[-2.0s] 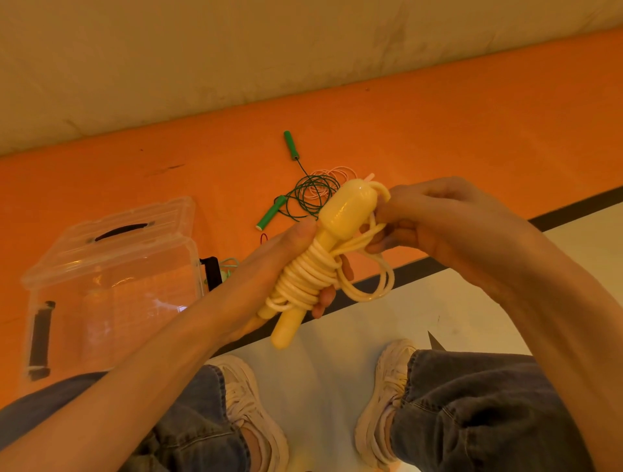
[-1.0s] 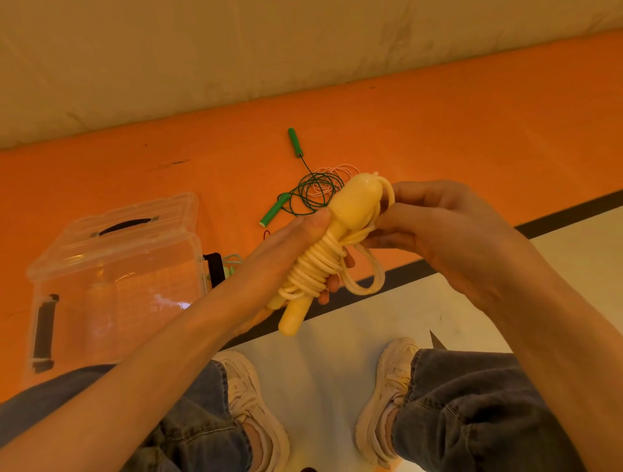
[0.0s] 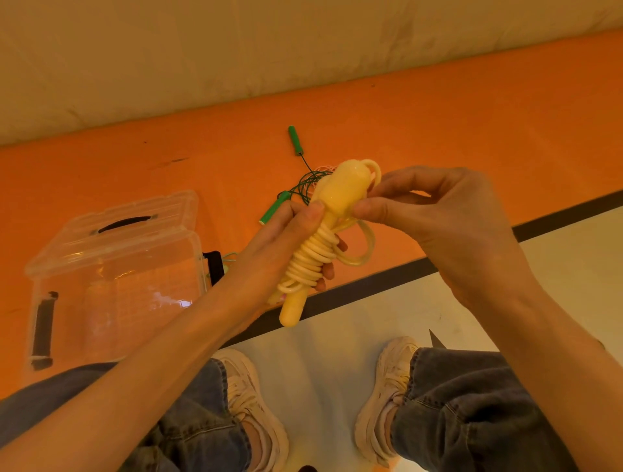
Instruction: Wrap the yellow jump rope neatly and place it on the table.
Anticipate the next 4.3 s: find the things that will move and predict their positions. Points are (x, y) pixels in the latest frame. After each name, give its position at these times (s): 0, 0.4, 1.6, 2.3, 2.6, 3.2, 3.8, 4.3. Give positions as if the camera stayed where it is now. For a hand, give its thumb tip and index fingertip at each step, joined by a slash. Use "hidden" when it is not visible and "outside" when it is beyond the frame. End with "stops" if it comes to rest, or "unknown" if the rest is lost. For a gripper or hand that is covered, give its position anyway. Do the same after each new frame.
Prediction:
yellow jump rope: (321, 238) (319, 232) (315, 229) (301, 213) (304, 207) (330, 219) (312, 201) (335, 214)
left hand: (319, 207)/(330, 224) (319, 190)/(332, 221) (326, 207)/(324, 212) (315, 213)/(307, 201) (305, 192)/(309, 197) (360, 235)/(339, 203) (340, 218)/(307, 177) (359, 232)/(335, 199)
right hand: (358, 209)/(364, 198) (356, 209)/(364, 189) (359, 203)/(358, 196) (354, 212)/(343, 205) (358, 197)/(368, 197) (440, 160)/(448, 178) (381, 175)/(364, 168) (426, 159)/(421, 144)

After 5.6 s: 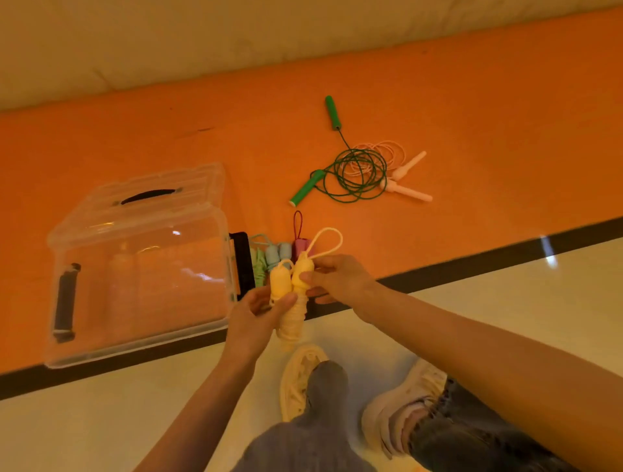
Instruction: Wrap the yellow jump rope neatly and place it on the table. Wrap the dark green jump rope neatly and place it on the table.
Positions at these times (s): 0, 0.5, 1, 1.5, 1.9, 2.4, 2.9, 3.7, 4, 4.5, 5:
yellow jump rope: (293, 292) (274, 316) (266, 320) stops
left hand: (295, 294)/(281, 287) (276, 316)/(266, 311) (266, 314)/(256, 308) (256, 321)/(245, 316) (295, 292)/(296, 281) (312, 230)/(316, 221) (308, 188)/(307, 173) (313, 193)/(313, 187) (317, 187)/(318, 193) (317, 184)/(319, 188) (331, 206)/(330, 207)
right hand: (302, 277)/(302, 269) (277, 303)/(276, 295) (273, 300)/(274, 292) (290, 300)/(287, 295) (309, 274)/(304, 272) (340, 218)/(337, 218) (347, 189)/(344, 183) (354, 182)/(361, 169) (355, 166)/(357, 166) (363, 212)/(355, 205) (387, 179)/(390, 171)

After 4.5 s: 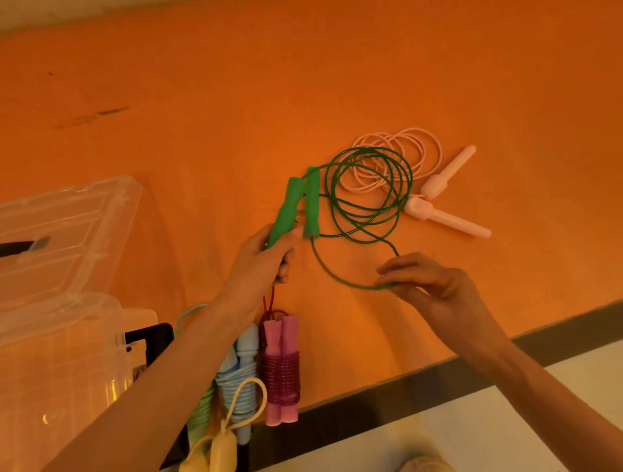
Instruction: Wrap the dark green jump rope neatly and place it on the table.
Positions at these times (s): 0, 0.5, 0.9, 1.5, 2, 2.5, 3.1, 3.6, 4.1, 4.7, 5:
dark green jump rope: (346, 204) (348, 219) (355, 213) (367, 265) (379, 341) (352, 363) outside hidden outside hidden hidden
left hand: (299, 228)/(303, 230) (325, 270)/(324, 264) (313, 270)/(311, 251) (368, 338)/(376, 326) (409, 399)/(413, 420) outside/(395, 471) unknown
right hand: (388, 289)/(374, 284) (444, 239)/(456, 230) (501, 196)/(522, 178) (421, 254)/(398, 265) (428, 274)/(430, 269) (575, 222)/(563, 275) unknown

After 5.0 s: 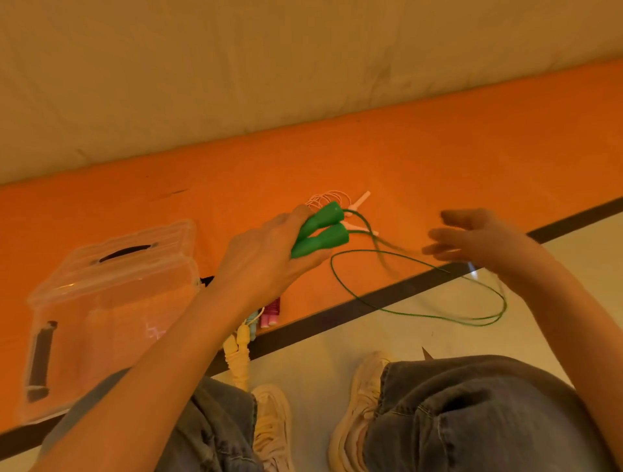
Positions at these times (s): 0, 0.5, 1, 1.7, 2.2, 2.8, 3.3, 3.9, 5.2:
dark green jump rope: (326, 234) (335, 238) (334, 213) (342, 207) (343, 210) (342, 208) (336, 206) (344, 217) (358, 212)
left hand: (332, 248)/(317, 220) (349, 251)/(332, 232) (340, 230)/(319, 198) (359, 222)/(336, 215) (362, 213)/(367, 213) (362, 229)/(333, 204) (358, 227)/(326, 208) (366, 240)/(331, 224) (367, 245)/(348, 181)
right hand: (430, 235)/(437, 217) (357, 235)/(349, 207) (363, 198)/(357, 189) (378, 189)/(371, 186) (379, 182)/(364, 179) (382, 189)/(369, 186) (367, 189)/(351, 188) (345, 199)/(339, 192) (364, 180)/(364, 180)

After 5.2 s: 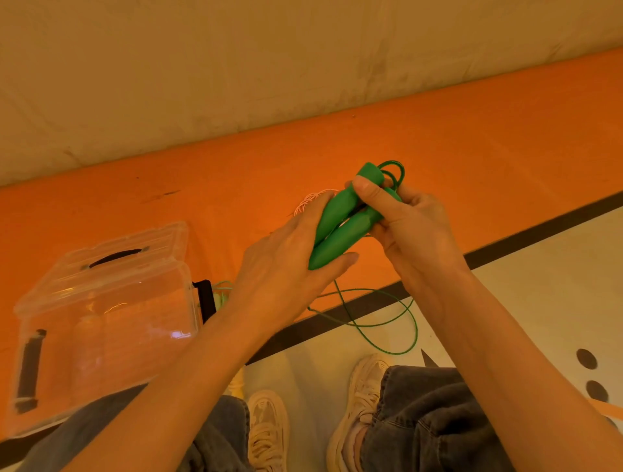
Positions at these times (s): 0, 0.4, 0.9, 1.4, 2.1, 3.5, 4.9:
dark green jump rope: (349, 218) (342, 211) (344, 218) (338, 219) (345, 211) (331, 222) (340, 275)
left hand: (358, 253)/(337, 185) (352, 241)/(340, 207) (356, 254)/(343, 217) (344, 255)/(335, 217) (351, 236)/(339, 182) (340, 252)/(328, 198) (337, 293)/(345, 231)
right hand: (354, 184)/(355, 183) (381, 183)/(362, 174) (392, 191)/(381, 173) (387, 189)/(379, 162) (391, 186)/(381, 167) (340, 240)/(332, 245) (396, 249)/(388, 243)

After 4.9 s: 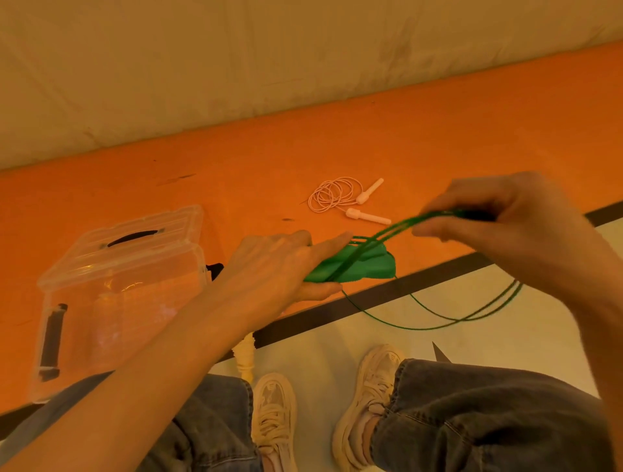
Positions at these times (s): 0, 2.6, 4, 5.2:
dark green jump rope: (358, 261) (381, 217) (328, 193) (316, 197)
left hand: (354, 279)/(365, 216) (374, 259)/(357, 201) (342, 231)/(314, 168) (324, 224)/(304, 169)
right hand: (422, 234)/(412, 228) (365, 259)/(370, 267) (361, 254)/(351, 242) (350, 239)/(344, 226)

